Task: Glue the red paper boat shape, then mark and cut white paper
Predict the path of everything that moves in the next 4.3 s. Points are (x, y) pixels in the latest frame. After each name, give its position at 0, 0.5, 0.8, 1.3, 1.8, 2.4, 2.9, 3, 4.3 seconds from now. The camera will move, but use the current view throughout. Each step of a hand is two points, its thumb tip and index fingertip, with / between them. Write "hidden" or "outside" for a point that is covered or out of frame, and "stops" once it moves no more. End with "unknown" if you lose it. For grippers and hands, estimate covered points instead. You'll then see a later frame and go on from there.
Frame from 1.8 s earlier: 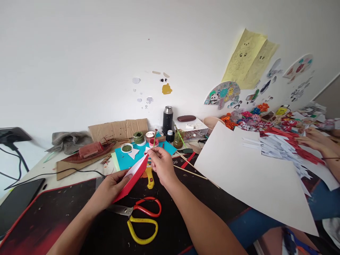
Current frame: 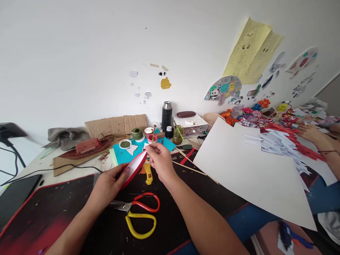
right hand: (145, 145)/(148, 149) (146, 145)/(148, 148) (147, 144)/(149, 148) (146, 144)/(148, 148) (149, 143)/(152, 147) (146, 145)/(149, 149) (149, 142)/(152, 148) (148, 142)/(150, 149) (131, 159)/(133, 160)

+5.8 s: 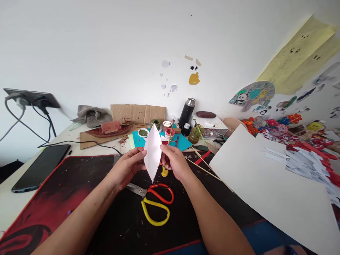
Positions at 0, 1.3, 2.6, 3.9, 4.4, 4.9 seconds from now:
red paper boat with white interior: (153, 152) (151, 151) (143, 146) (110, 132) (128, 136) (142, 145)
left hand: (150, 151)/(147, 153) (155, 155)/(149, 152) (141, 144)/(138, 145) (109, 132)/(108, 135) (125, 137)/(124, 140) (141, 144)/(139, 144)
right hand: (159, 145)/(163, 157) (153, 148)/(153, 151) (150, 151)/(150, 154) (178, 135)/(180, 141) (154, 150)/(160, 160) (154, 150)/(153, 146)

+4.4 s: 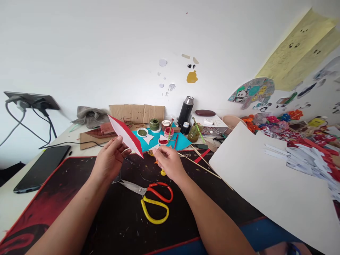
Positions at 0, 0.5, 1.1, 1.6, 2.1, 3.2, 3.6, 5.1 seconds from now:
red paper boat with white interior: (126, 136) (140, 144) (149, 152) (148, 152) (148, 152) (148, 152) (148, 152) (129, 138)
left hand: (123, 136)/(122, 140) (139, 143)/(138, 143) (151, 152)/(147, 152) (144, 147)/(147, 150) (144, 147)/(145, 150) (143, 147)/(146, 150) (143, 147)/(146, 150) (129, 139)/(126, 141)
right hand: (152, 149)/(159, 159) (153, 149)/(152, 146) (149, 151)/(150, 149) (154, 147)/(152, 150) (155, 147)/(154, 152) (155, 147)/(154, 152) (155, 147)/(155, 152) (149, 153)/(150, 156)

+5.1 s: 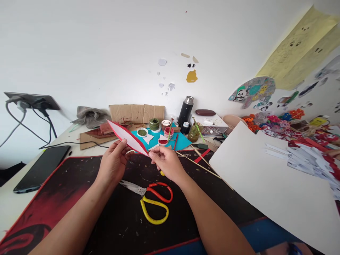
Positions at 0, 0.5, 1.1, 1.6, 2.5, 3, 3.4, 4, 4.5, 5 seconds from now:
red paper boat with white interior: (128, 138) (128, 140) (128, 141) (127, 141) (127, 141) (124, 141) (123, 140) (125, 141) (124, 143) (129, 145)
left hand: (128, 139)/(126, 141) (130, 139)/(127, 141) (129, 140)/(127, 142) (126, 141)/(125, 142) (138, 145)/(139, 145) (136, 144)/(135, 144) (136, 144)/(134, 143) (137, 145)/(135, 143) (138, 147)/(135, 147) (142, 149)/(141, 147)
right hand: (149, 153)/(149, 156) (151, 153)/(151, 154) (154, 151)/(152, 155) (150, 152)/(152, 152) (154, 148)/(155, 151) (155, 146)/(157, 152) (156, 144)/(157, 148) (156, 146)/(157, 151) (148, 151)/(154, 149) (147, 151)/(153, 148)

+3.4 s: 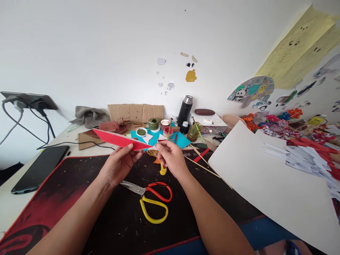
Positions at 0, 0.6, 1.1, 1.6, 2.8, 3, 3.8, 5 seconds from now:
red paper boat with white interior: (122, 140) (124, 141) (123, 143) (128, 145) (126, 143) (126, 143) (127, 145) (129, 145)
left hand: (135, 144)/(133, 143) (136, 145)/(134, 143) (137, 146)/(134, 147) (141, 149)/(140, 147) (137, 146)/(135, 146) (137, 147)/(135, 147) (141, 150)/(138, 150) (130, 142)/(129, 141)
right hand: (155, 143)/(156, 147) (155, 145)/(156, 151) (147, 151)/(153, 149) (146, 151)/(152, 147) (157, 141)/(158, 147) (156, 142)/(158, 148) (157, 143)/(158, 147) (154, 146)/(155, 151)

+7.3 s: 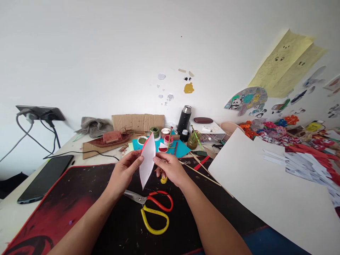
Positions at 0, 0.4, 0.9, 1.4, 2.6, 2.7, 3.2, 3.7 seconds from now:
red paper boat with white interior: (148, 160) (149, 156) (150, 157) (158, 160) (148, 164) stops
left hand: (145, 156)/(145, 154) (146, 160)/(145, 153) (145, 162)/(147, 155) (146, 165)/(154, 156) (147, 156)/(147, 158) (147, 156)/(146, 158) (146, 157)/(146, 157) (149, 159)/(146, 157)
right hand: (151, 158)/(148, 158) (151, 159)/(148, 156) (151, 161)/(148, 154) (153, 162)/(148, 152) (153, 157)/(153, 163) stops

